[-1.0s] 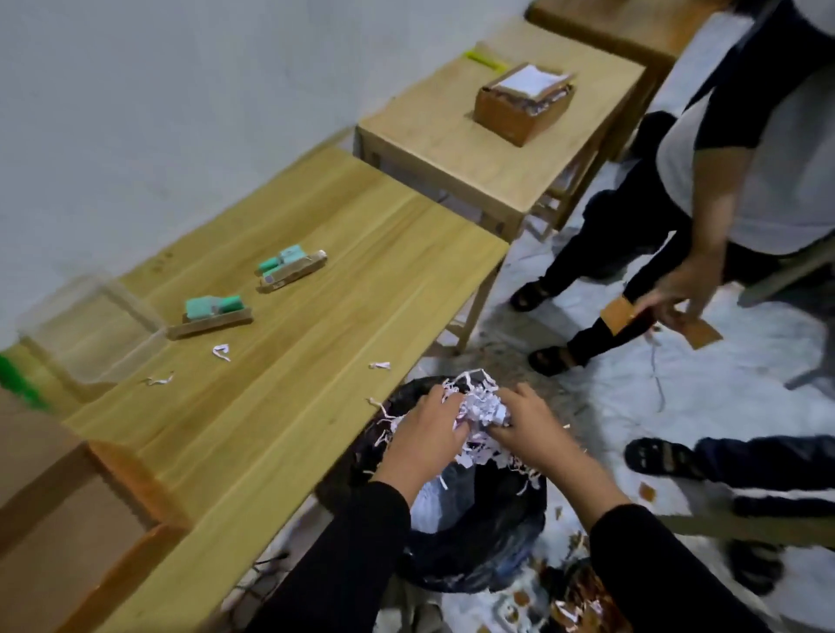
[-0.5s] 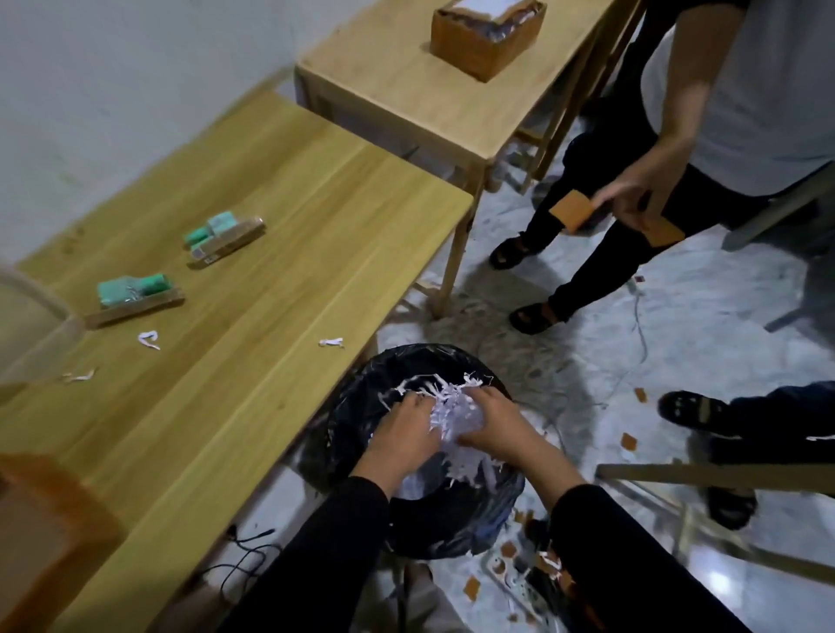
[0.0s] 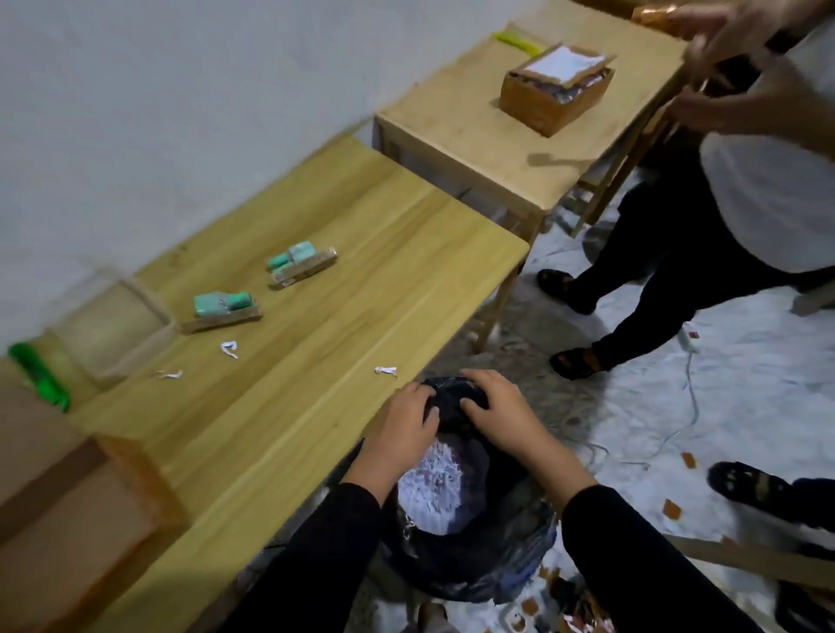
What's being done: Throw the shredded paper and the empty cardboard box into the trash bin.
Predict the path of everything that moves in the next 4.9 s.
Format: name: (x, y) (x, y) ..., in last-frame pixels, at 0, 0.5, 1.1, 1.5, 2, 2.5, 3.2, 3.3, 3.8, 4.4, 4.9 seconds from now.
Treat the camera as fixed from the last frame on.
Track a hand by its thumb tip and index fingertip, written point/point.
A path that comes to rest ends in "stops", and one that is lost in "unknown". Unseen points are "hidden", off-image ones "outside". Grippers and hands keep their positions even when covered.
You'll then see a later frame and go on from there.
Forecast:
open brown cardboard box: (72, 516) (72, 516) (72, 516) (72, 516) (72, 516) (72, 516) (72, 516) (65, 502) (361, 355) (501, 462) (459, 497)
left hand: (438, 402)/(436, 388) (237, 421)/(200, 406) (226, 427)/(192, 414) (227, 428)/(197, 417) (279, 417)/(248, 394) (288, 420)/(253, 394) outside outside (301, 427)/(282, 385) (461, 487)/(448, 457) (452, 481)/(430, 454)
right hand: (461, 396)/(460, 365) (302, 401)/(311, 349) (182, 394)/(153, 370) (236, 390)/(211, 384) (419, 392)/(405, 393) (468, 432)/(465, 416) (98, 498)/(108, 443) (111, 520)/(104, 459) (442, 383)/(433, 340) (565, 500)/(556, 462) (506, 483)/(510, 449)

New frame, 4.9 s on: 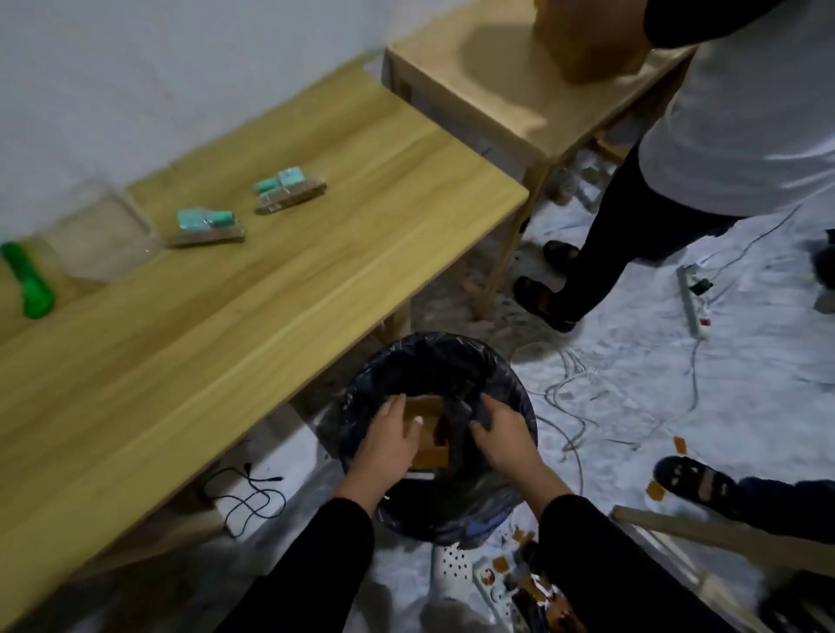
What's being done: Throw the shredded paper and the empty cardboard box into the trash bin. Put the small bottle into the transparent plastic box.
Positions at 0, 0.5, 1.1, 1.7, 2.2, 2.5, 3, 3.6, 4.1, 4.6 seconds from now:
open brown cardboard box: (425, 433) (334, 422) hidden hidden hidden hidden hidden hidden hidden hidden
small teal bottle bundled with a slim carton: (203, 226) (203, 226) (203, 226) (194, 226) (196, 223) (196, 212) (94, 218) (86, 231) (84, 233) (73, 235)
thin teal bottles bundled with a shiny carton: (288, 189) (288, 189) (274, 181) (177, 197) (184, 197) (189, 188) (83, 190) (77, 205) (68, 202) (79, 202)
left hand: (418, 416)/(402, 391) (189, 227)/(182, 214) (71, 238)/(39, 226) (70, 262)/(36, 241) (73, 261)/(33, 238) (74, 260)/(35, 237) (71, 252)/(36, 234) (72, 259)/(44, 241) (65, 259)/(37, 242) (67, 258)/(37, 242)
right hand: (472, 423)/(483, 394) (312, 249)/(325, 215) (282, 194)/(279, 163) (170, 233)/(187, 176) (179, 235)/(189, 179) (179, 225)/(196, 173) (85, 234)/(88, 172) (84, 247)/(71, 188) (94, 243)/(77, 205) (68, 247)/(84, 199)

